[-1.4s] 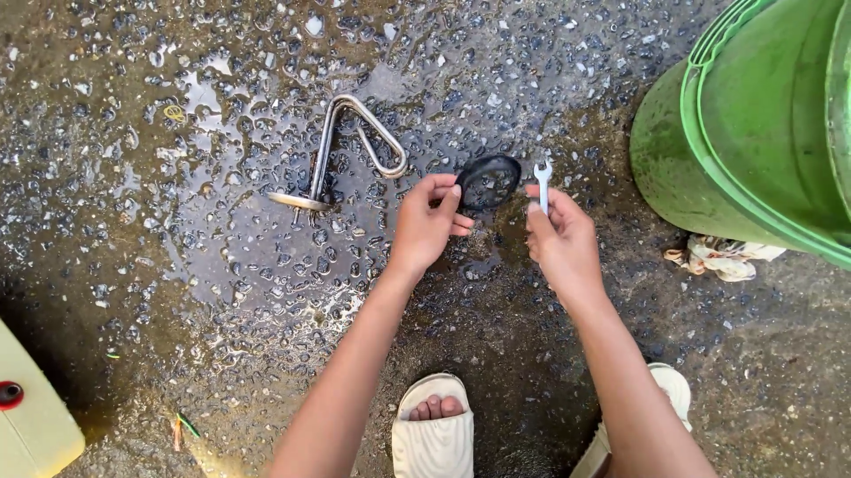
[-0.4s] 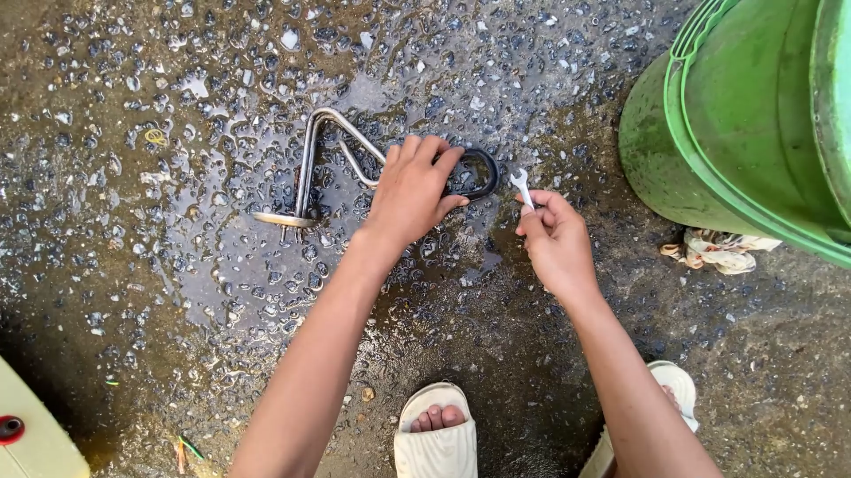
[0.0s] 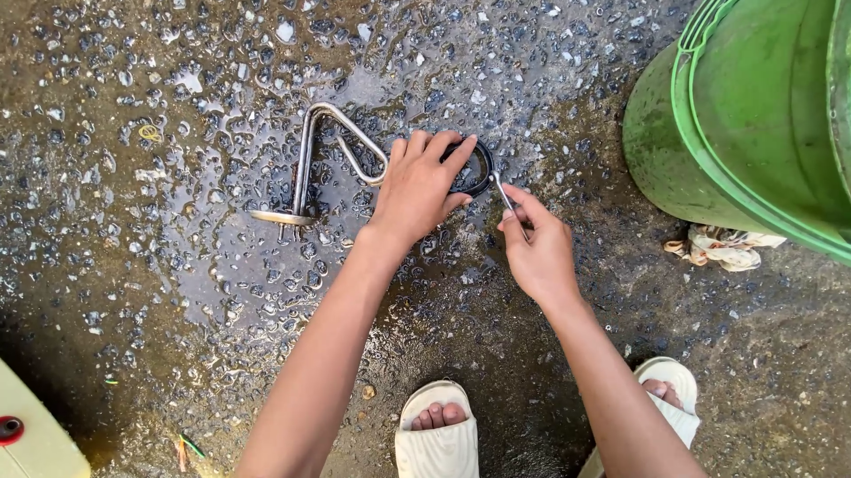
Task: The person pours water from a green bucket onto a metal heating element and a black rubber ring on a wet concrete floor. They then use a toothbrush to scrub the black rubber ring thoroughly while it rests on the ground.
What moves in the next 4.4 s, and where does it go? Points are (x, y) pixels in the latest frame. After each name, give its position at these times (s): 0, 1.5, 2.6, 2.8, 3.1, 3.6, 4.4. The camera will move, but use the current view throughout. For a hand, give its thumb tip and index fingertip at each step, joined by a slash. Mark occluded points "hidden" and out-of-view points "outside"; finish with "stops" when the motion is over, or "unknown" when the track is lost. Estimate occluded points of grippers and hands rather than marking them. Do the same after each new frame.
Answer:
small silver wrench: (511, 207) (497, 201) (508, 170) (511, 174) (506, 185) (501, 196) (498, 194)
left hand: (464, 199)/(472, 141) (466, 180)/(478, 154) (463, 193)/(483, 155) (460, 195)/(483, 157) (460, 194)/(482, 157) (455, 197)/(483, 151) (451, 198)/(480, 151)
right hand: (514, 217)/(506, 188) (500, 217)/(489, 188) (528, 179)/(495, 174) (526, 186)/(493, 178) (515, 198)/(487, 193) (520, 194)/(481, 177) (519, 202)/(479, 179)

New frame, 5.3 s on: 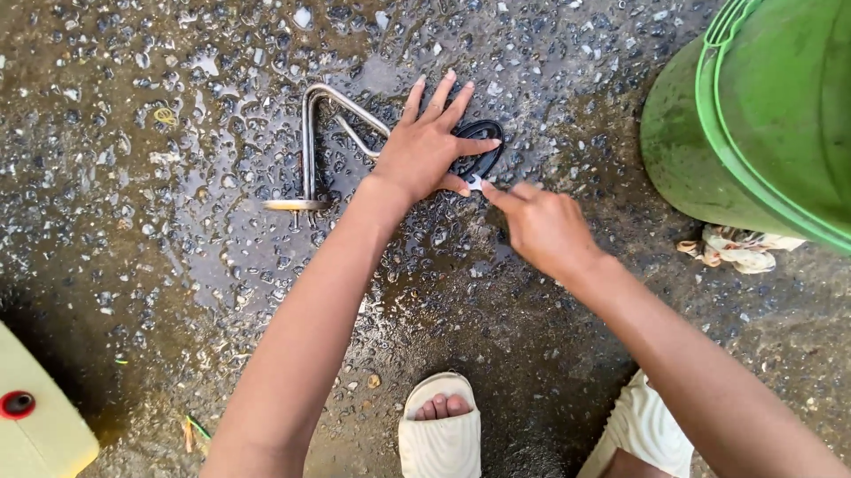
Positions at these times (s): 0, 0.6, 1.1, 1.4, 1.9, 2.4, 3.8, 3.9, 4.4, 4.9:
small silver wrench: (503, 199) (515, 185) (499, 202) (505, 194) (514, 186) (514, 179) (509, 172) (500, 182) (507, 170) (502, 189)
left hand: (462, 193)/(492, 144) (464, 195)/(496, 144) (460, 199)/(494, 144) (458, 201)/(489, 141) (460, 178)/(453, 175) (464, 180)/(493, 134) stops
right hand: (533, 196)/(491, 176) (527, 194)/(494, 172) (514, 192)/(482, 177) (513, 197)/(487, 178) (527, 193)/(502, 181) (525, 188)/(496, 171) (528, 180)/(486, 164) (524, 184)/(482, 167) (523, 180)/(487, 161) (529, 186)/(488, 167)

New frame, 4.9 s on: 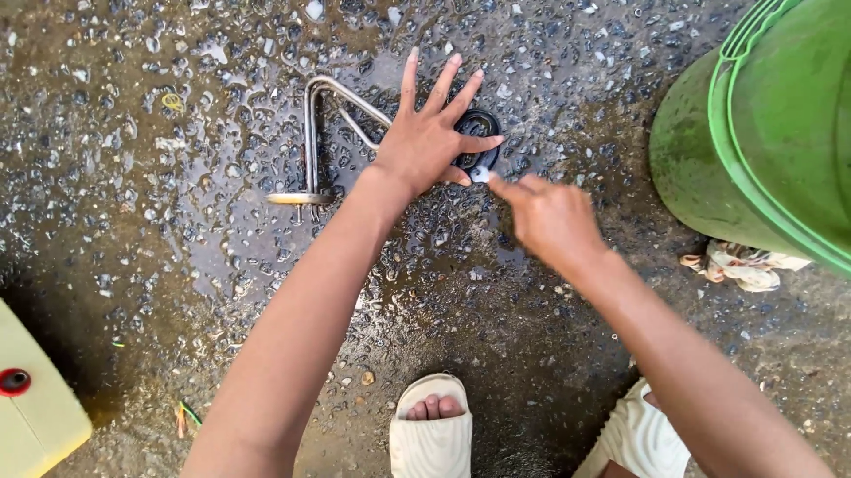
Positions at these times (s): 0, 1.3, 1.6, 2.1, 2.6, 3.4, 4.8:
black rubber ring: (473, 145) (464, 158) (460, 152) (455, 142) (461, 144) (455, 147) (474, 204)
small silver wrench: (508, 191) (543, 243) (535, 223) (504, 181) (493, 190) (497, 189) (563, 245)
left hand: (467, 186)/(499, 138) (494, 189)/(473, 125) (465, 186)/(499, 163) (467, 171)/(488, 151) (464, 184)/(485, 141) (460, 190)/(482, 146) (494, 223)/(461, 173)
right hand: (536, 189)/(495, 168) (545, 252)/(529, 226) (537, 230)/(523, 207) (512, 193)/(487, 175) (518, 186)/(482, 166) (512, 198)/(483, 172) (565, 254)/(543, 229)

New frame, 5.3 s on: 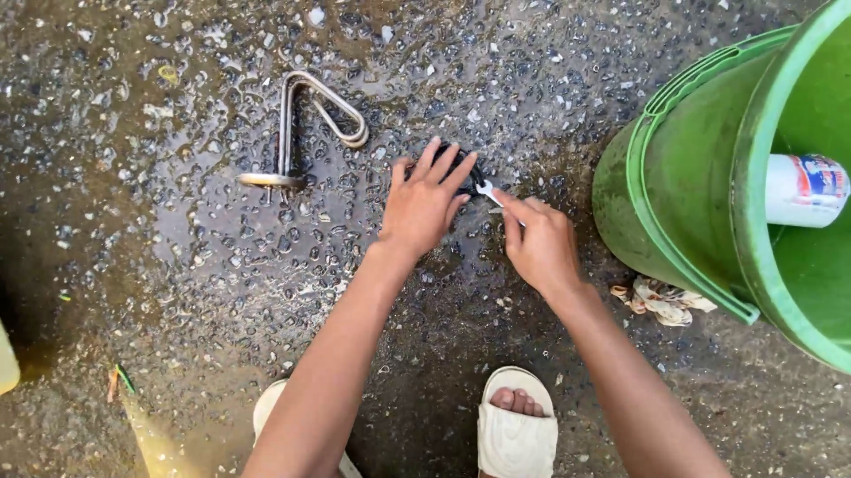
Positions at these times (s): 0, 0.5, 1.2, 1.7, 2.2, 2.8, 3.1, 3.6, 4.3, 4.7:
small silver wrench: (507, 207) (503, 206) (501, 185) (503, 202) (504, 196) (506, 187) (500, 186) (497, 202) (497, 205) (499, 189)
left hand: (463, 196)/(471, 158) (472, 195)/(469, 167) (450, 198)/(481, 161) (473, 192)/(488, 153) (469, 202)/(489, 153) (464, 204)/(491, 155) (465, 206)/(491, 157) (466, 211)/(490, 162) (467, 209)/(491, 138) (470, 201)/(491, 128)
right hand: (507, 213)/(491, 198) (506, 213)/(489, 202) (513, 198)/(492, 185) (513, 203)/(491, 196) (515, 203)/(488, 186) (515, 196)/(488, 180) (517, 196)/(485, 179) (515, 209)/(482, 193) (521, 201)/(483, 185) (511, 196)/(477, 179)

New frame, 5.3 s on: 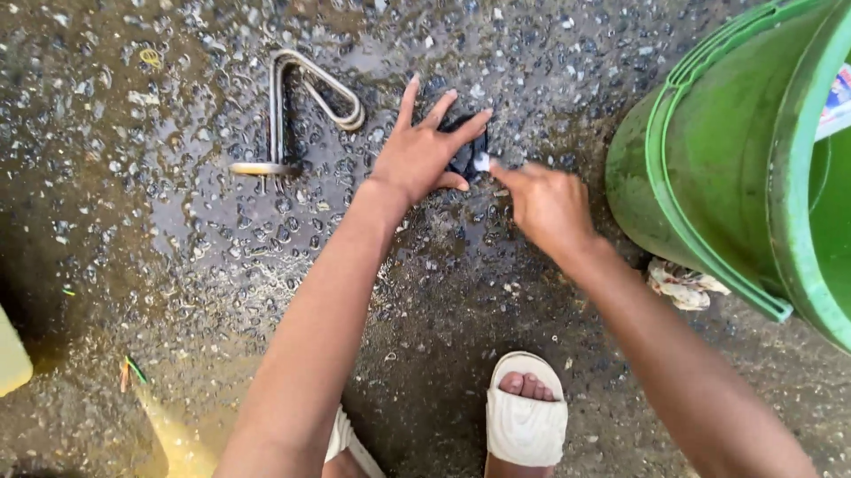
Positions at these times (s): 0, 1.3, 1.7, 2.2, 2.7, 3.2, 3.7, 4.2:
black rubber ring: (467, 150) (441, 172) (440, 181) (449, 181) (454, 182) (463, 184) (467, 184) (464, 177)
small silver wrench: (507, 175) (494, 199) (510, 212) (485, 213) (486, 207) (499, 208) (507, 203) (488, 219)
left hand: (470, 189)/(490, 112) (462, 196)/(441, 137) (453, 200)/(452, 158) (450, 214)/(456, 159) (453, 213)/(464, 159) (446, 210)/(477, 162) (446, 213)/(476, 158) (441, 212)/(472, 154)
right hand: (516, 180)/(488, 167) (502, 208)/(479, 198) (512, 223)/(492, 207) (495, 221)/(474, 212) (501, 204)/(479, 198) (503, 208)/(483, 200) (504, 207)/(485, 202) (494, 220)/(474, 214)

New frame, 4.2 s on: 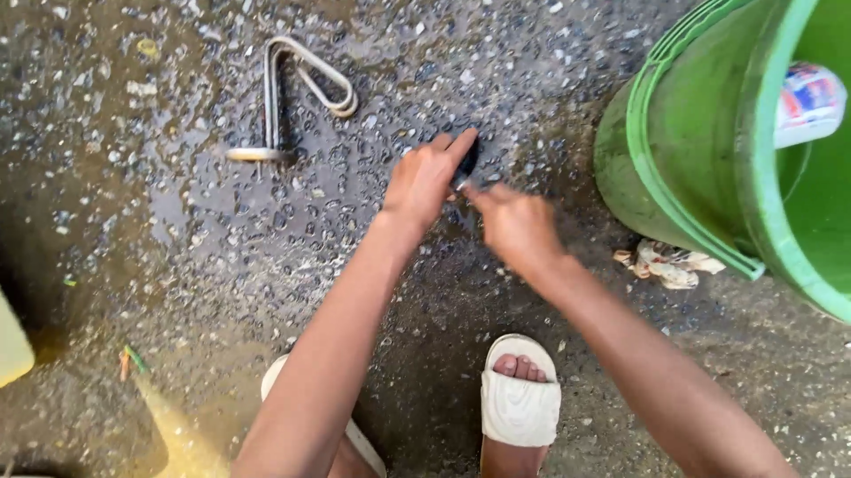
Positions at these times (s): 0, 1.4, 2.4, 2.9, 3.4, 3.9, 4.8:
black rubber ring: (460, 161) (480, 181) (490, 167) (480, 167) stops
small silver wrench: (484, 200) (533, 206) (516, 167) (493, 172) (498, 170) (506, 161) (505, 169)
left hand: (438, 196)/(467, 138) (473, 192)/(455, 187) (475, 189)/(461, 145) (477, 194)/(461, 140) (481, 197)/(463, 139) (485, 196)/(463, 138) (479, 201)/(473, 135)
right hand: (489, 201)/(471, 196) (536, 219)/(527, 193) (515, 176)/(506, 156) (501, 177)/(482, 160) (507, 167)/(491, 153) (513, 169)/(485, 154) (509, 177)/(482, 167)

